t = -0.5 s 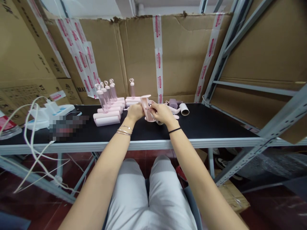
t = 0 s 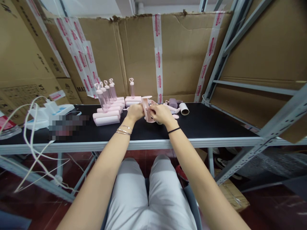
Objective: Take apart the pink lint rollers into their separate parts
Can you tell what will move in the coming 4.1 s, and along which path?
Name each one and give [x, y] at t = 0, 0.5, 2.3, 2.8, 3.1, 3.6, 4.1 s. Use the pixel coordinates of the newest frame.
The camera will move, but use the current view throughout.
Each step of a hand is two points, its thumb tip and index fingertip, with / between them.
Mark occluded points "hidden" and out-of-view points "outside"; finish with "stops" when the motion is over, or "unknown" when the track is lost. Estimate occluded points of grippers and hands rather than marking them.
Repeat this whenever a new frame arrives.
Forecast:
pink lint roller frame: [147, 109] [149, 111] [179, 119] stops
translucent pink handle with loop: hidden hidden hidden [140, 120] [147, 120] [158, 122] [158, 121]
white lint roll: [159, 118] [159, 118] [159, 118] [165, 115] [173, 115] [176, 114] [176, 114]
translucent purple roller cover: hidden hidden hidden [143, 108] [149, 110] [155, 112] [148, 106]
left hand: [147, 109]/[143, 109] [145, 112]/[143, 111] [143, 108]/[141, 104] [144, 110]/[142, 107] [145, 111]/[146, 107] [154, 125]/[153, 110] [140, 105]/[140, 99]
right hand: [150, 110]/[150, 113] [151, 112]/[151, 115] [164, 106]/[164, 106] [143, 113]/[144, 110] [155, 111]/[156, 107] [164, 107]/[164, 104] [154, 106]/[152, 105]

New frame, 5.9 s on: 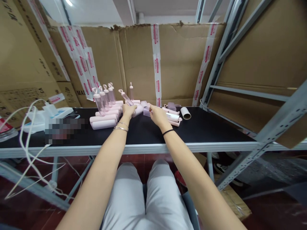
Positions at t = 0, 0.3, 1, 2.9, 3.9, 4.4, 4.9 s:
pink lint roller frame: [138, 110] [139, 109] [145, 105] [143, 109] [144, 121] [145, 121] [147, 116]
translucent pink handle with loop: [127, 98] [127, 98] [129, 99] [137, 108] hidden hidden hidden
translucent purple roller cover: [141, 109] [143, 108] [151, 106] [189, 120] stops
white lint roll: hidden hidden hidden [149, 110] [149, 119] [148, 118] [150, 115]
right hand: [152, 112]/[149, 111] [150, 108]/[150, 108] [148, 108]/[158, 95] [146, 112]/[149, 104] [141, 116]/[145, 111] [143, 119]/[142, 112] [146, 119]/[144, 112]

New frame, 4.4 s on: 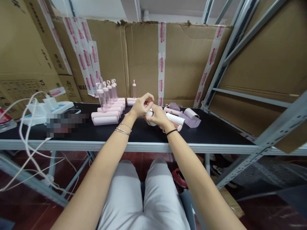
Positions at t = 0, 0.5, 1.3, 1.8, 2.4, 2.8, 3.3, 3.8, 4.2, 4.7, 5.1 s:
white lint roll: [151, 116] [153, 113] [156, 113] [154, 114] [154, 102] [150, 105] [150, 107] [151, 108] [145, 101] [137, 98] [141, 99]
round pink end cap: hidden [152, 111] hidden hidden [154, 95] [155, 102] [155, 105] [156, 105] [153, 119] stops
left hand: [152, 104]/[152, 101] [150, 104]/[149, 101] [142, 97]/[141, 96] [146, 103]/[147, 101] [157, 110]/[153, 96] [151, 111]/[153, 98] [151, 113]/[153, 101] [151, 114]/[154, 101] [148, 105]/[144, 94] [142, 98]/[136, 93] [147, 100]/[140, 95]
right hand: [145, 117]/[145, 110] [148, 117]/[147, 110] [159, 114]/[153, 109] [160, 114]/[154, 111] [154, 105]/[155, 100] [159, 104]/[156, 107] [158, 108]/[154, 107] [159, 107]/[156, 109] [161, 110]/[158, 110] [153, 109]/[149, 110] [153, 108]/[149, 110]

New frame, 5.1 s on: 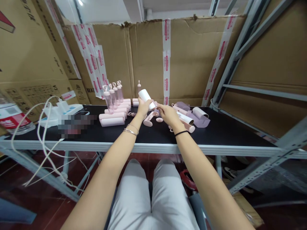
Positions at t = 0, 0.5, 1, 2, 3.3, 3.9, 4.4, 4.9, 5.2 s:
white lint roll: [146, 100] [147, 100] [148, 100] [149, 99] [151, 99] [152, 100] [154, 101] [154, 104] [160, 113]
left hand: [152, 100]/[146, 95] [152, 100]/[146, 96] [153, 102]/[146, 96] [154, 101]/[145, 93] [158, 109]/[151, 94] [158, 111]/[153, 96] [159, 112]/[155, 100] [159, 110]/[155, 101] [147, 120]/[149, 118]

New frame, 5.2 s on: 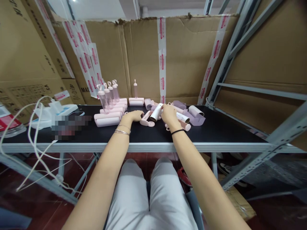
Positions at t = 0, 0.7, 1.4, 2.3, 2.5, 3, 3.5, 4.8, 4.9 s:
pink lint roller frame: [146, 118] [150, 107] [150, 108] [153, 113] [150, 108] [150, 109] [151, 113] [152, 116] [152, 116]
translucent pink handle with loop: [133, 116] [137, 111] [138, 111] [136, 108] [136, 111] [136, 111] [135, 111] stops
left hand: [144, 119]/[145, 117] [148, 108]/[149, 109] [148, 106]/[151, 104] [149, 110]/[151, 108] [148, 107]/[148, 105] [147, 108]/[148, 106] [148, 110]/[148, 109] [152, 115]/[150, 112] [151, 115]/[150, 112]
right hand: [165, 111]/[161, 108] [153, 111]/[151, 113] [154, 112]/[152, 116] [155, 115]/[153, 116] [155, 111]/[153, 114] [153, 112]/[153, 116] [155, 116]/[156, 119] stops

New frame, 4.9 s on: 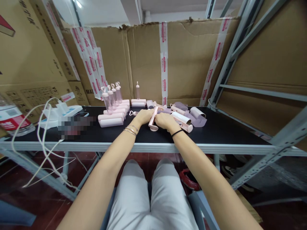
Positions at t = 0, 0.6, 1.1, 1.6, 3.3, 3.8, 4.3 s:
pink lint roller frame: [153, 117] [153, 118] [153, 118] [154, 110] [150, 110] stops
left hand: [153, 116]/[152, 113] [153, 117]/[153, 114] [154, 118]/[153, 114] [151, 110]/[153, 106] [149, 111]/[151, 110] [150, 112]/[151, 112] unknown
right hand: [156, 119]/[157, 121] [156, 119]/[157, 120] [155, 119]/[156, 120] [156, 111]/[156, 115] [155, 112]/[155, 115] stops

